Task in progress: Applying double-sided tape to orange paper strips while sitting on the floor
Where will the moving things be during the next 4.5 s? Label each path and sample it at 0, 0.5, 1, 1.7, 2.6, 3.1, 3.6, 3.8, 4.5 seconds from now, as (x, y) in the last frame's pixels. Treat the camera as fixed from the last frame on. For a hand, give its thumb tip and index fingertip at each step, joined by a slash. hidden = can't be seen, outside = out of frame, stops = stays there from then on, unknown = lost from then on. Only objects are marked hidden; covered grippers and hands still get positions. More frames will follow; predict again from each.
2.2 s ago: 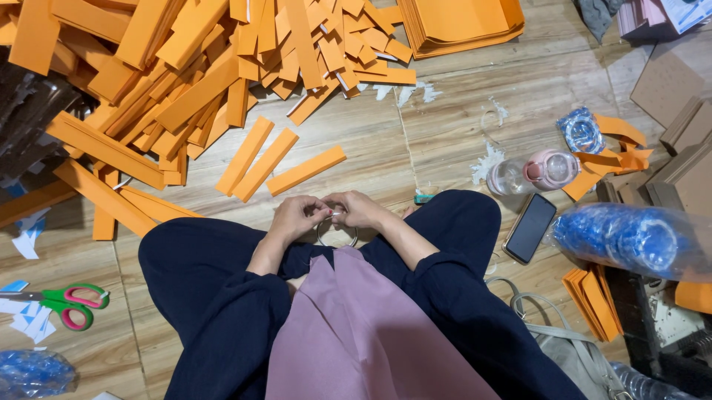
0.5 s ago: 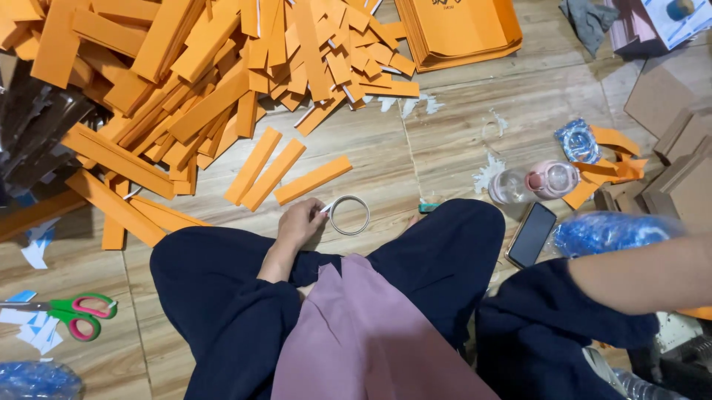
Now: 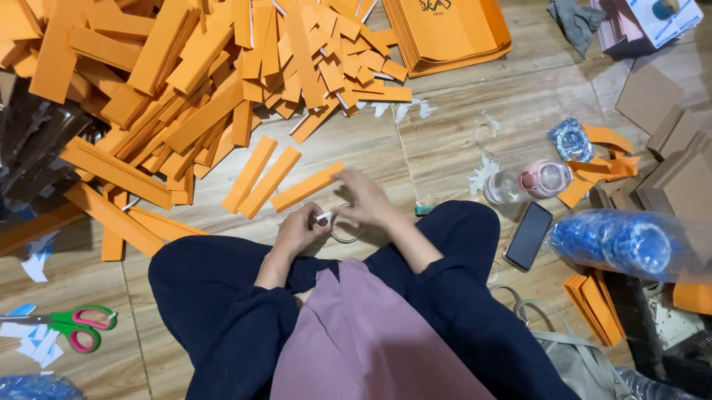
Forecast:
thin white double-sided tape roll: (345, 224) (348, 229) (350, 234) (352, 235) stops
left hand: (326, 229)/(323, 220) (325, 226)/(322, 216) (325, 229)/(325, 220) (324, 229)/(325, 220) (318, 228)/(325, 222) (315, 214)/(321, 207) (303, 204)/(301, 193) stops
right hand: (331, 213)/(330, 176) (328, 229)/(331, 216) (327, 232)/(331, 219) (327, 231)/(330, 220) (329, 234)/(336, 225) (326, 234)/(337, 228) (323, 223)/(337, 224) stops

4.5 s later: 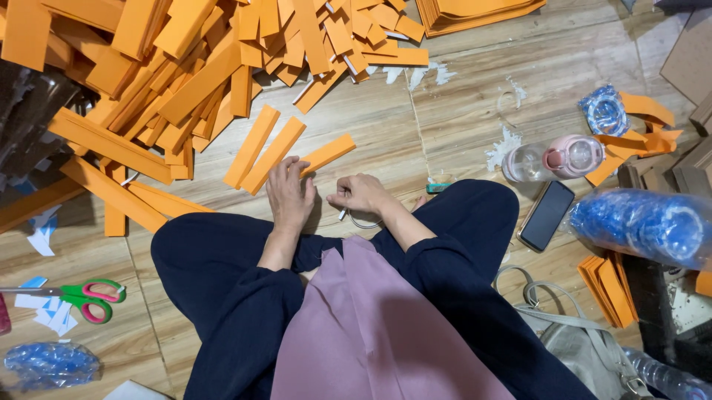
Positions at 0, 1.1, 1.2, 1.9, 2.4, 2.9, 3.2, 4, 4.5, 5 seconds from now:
thin white double-sided tape roll: (364, 212) (365, 211) (364, 212) (366, 211) (365, 211) (364, 213) (365, 196) (370, 202) (365, 209) (368, 189)
left hand: (310, 183)/(307, 167) (308, 183)/(305, 167) (308, 183)/(305, 168) (309, 184)/(307, 168) (309, 185)/(306, 169) (309, 185)/(307, 172) (342, 219)/(329, 225) (353, 239)/(335, 235) (283, 181)/(278, 178) (313, 191)/(311, 170)
right hand: (328, 199)/(343, 198) (327, 198)/(342, 198) (327, 198)/(342, 198) (329, 198)/(342, 197) (329, 198)/(343, 198) (328, 196)/(343, 196) (347, 169)/(350, 163) (355, 177)/(358, 172) (345, 194)/(350, 193) (349, 166)/(359, 170)

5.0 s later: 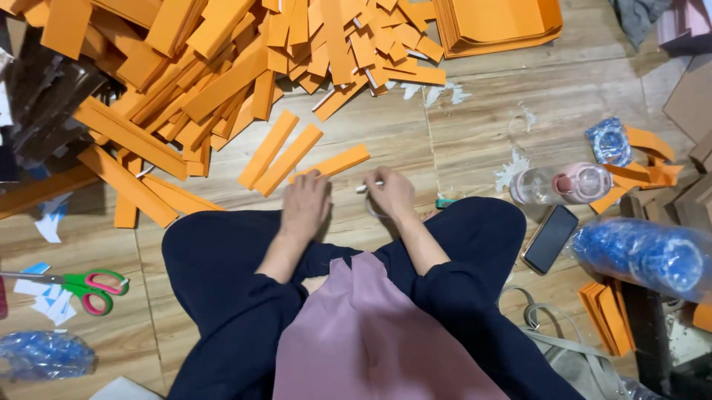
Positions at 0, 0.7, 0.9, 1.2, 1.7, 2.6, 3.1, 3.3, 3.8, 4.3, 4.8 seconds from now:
thin white double-sided tape roll: (382, 201) (427, 183) (427, 183) (427, 183) (427, 183) (427, 183) (427, 183) (427, 183) (423, 191) (420, 182) (419, 181)
left hand: (328, 200)/(328, 179) (345, 210)/(337, 176) (345, 211)/(335, 175) (346, 212)/(330, 177) (340, 212)/(307, 185) (330, 209)/(295, 191) (329, 210)/(294, 182) (350, 212)/(339, 173) (351, 213)/(337, 180) (350, 206)/(339, 184) (347, 206)/(339, 187)
right hand: (365, 178)/(374, 182) (339, 202)/(338, 169) (338, 203)/(338, 170) (337, 204)/(341, 169) (340, 200)/(358, 163) (343, 196)/(369, 161) (343, 195)/(369, 160) (344, 196)/(370, 160) (403, 183)/(419, 156) (399, 183)/(422, 176) (423, 174)/(431, 153)

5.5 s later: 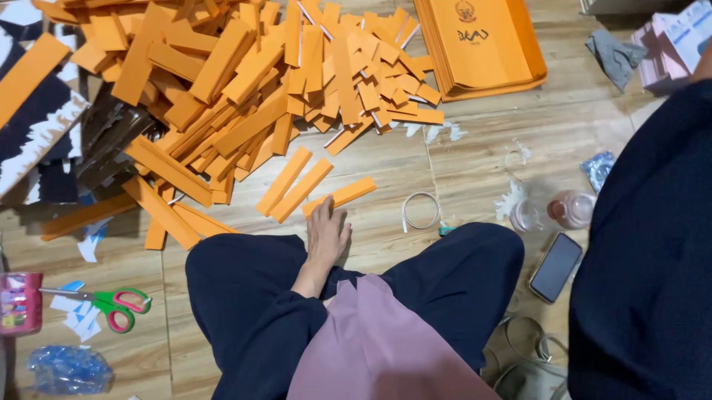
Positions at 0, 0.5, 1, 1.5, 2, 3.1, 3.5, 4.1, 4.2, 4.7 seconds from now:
thin white double-sided tape roll: (421, 211) (421, 211) (421, 211) (421, 211) (421, 211) (373, 221) (367, 213) (368, 230) (373, 237) (370, 238)
left hand: (349, 225)/(344, 212) (352, 217)/(328, 186) (342, 216)/(318, 188) (341, 220)/(320, 194) (346, 228)/(330, 198) (362, 245)/(368, 221) (348, 215)/(359, 215) (350, 225)/(354, 221) (352, 230)/(352, 216) (352, 219)/(351, 218)
right hand: (524, 33)/(565, 16) (421, 127)/(453, 78) (429, 176)/(463, 145) (518, 57)/(512, 119) (415, 109)/(441, 62) (384, 209)/(384, 201) (375, 213)/(379, 203) (376, 196)/(369, 212) (372, 201)/(368, 214) (358, 207)/(356, 213)

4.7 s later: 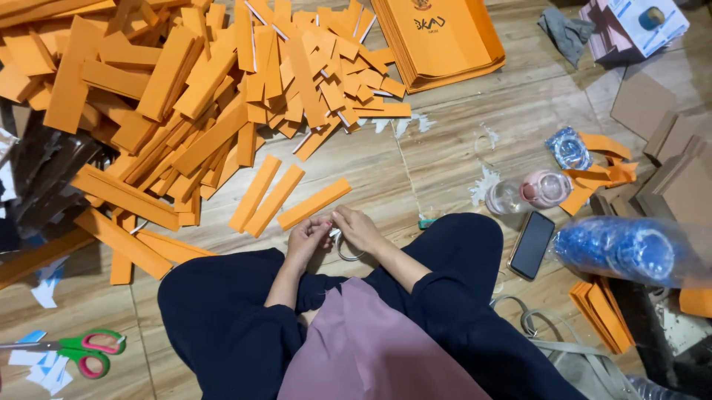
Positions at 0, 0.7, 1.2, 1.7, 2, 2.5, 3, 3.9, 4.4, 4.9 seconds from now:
thin white double-sided tape roll: (349, 243) (337, 232) (344, 235) (316, 236) (311, 234) (305, 236) (305, 238) (320, 221) (362, 193) (369, 195)
left hand: (328, 225)/(328, 224) (329, 225)/(322, 216) (311, 231)/(308, 221) (285, 220)/(285, 218) (283, 219)/(283, 220) (283, 220)/(283, 220) (284, 220)/(285, 220) (279, 214)/(284, 213) (275, 213)/(279, 212) (272, 216)/(276, 214)
right hand: (333, 214)/(332, 219) (335, 205)/(326, 207) (331, 227)/(334, 225) (300, 228)/(302, 222) (294, 224)/(296, 219) (287, 226)/(289, 222) (286, 224)/(291, 221) (297, 216)/(303, 209) (341, 189)/(345, 187) (348, 187)/(351, 185)

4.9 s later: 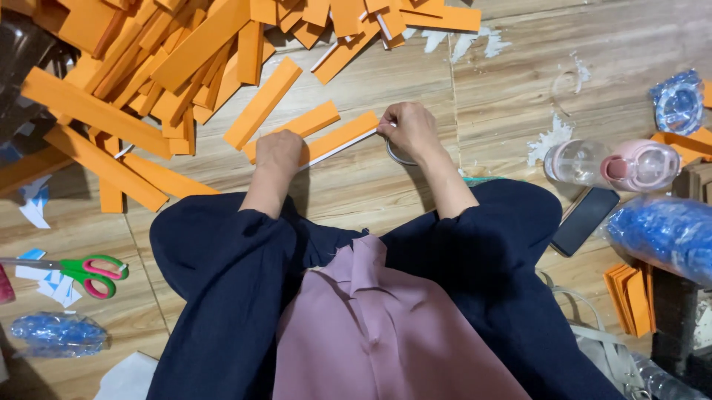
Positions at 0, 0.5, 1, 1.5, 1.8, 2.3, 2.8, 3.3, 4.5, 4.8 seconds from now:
thin white double-sided tape roll: (404, 146) (404, 148) (402, 151) (401, 152) (399, 157) (395, 186) (401, 188) (409, 181) (368, 174) (357, 172)
folded orange paper strip: (336, 139) (337, 139) (338, 139) (338, 139) (337, 141) (329, 162) (328, 164) (329, 165) outside (368, 15)
left hand: (285, 152)/(290, 148) (285, 153)/(291, 149) (285, 153)/(290, 149) (286, 155)/(290, 148) (286, 152)/(290, 150) (369, 202)/(338, 167) (395, 202)/(377, 157) (395, 207)/(377, 159) (350, 253)/(352, 236) (349, 246)/(350, 227)
right hand: (380, 129)/(384, 126) (382, 125)/(383, 123) (382, 126)/(383, 123) (382, 126)/(384, 124) (381, 127)/(384, 126) (378, 150)/(381, 149) (380, 156)/(380, 154) (393, 136)/(400, 128) outside (344, 33)/(374, 11)

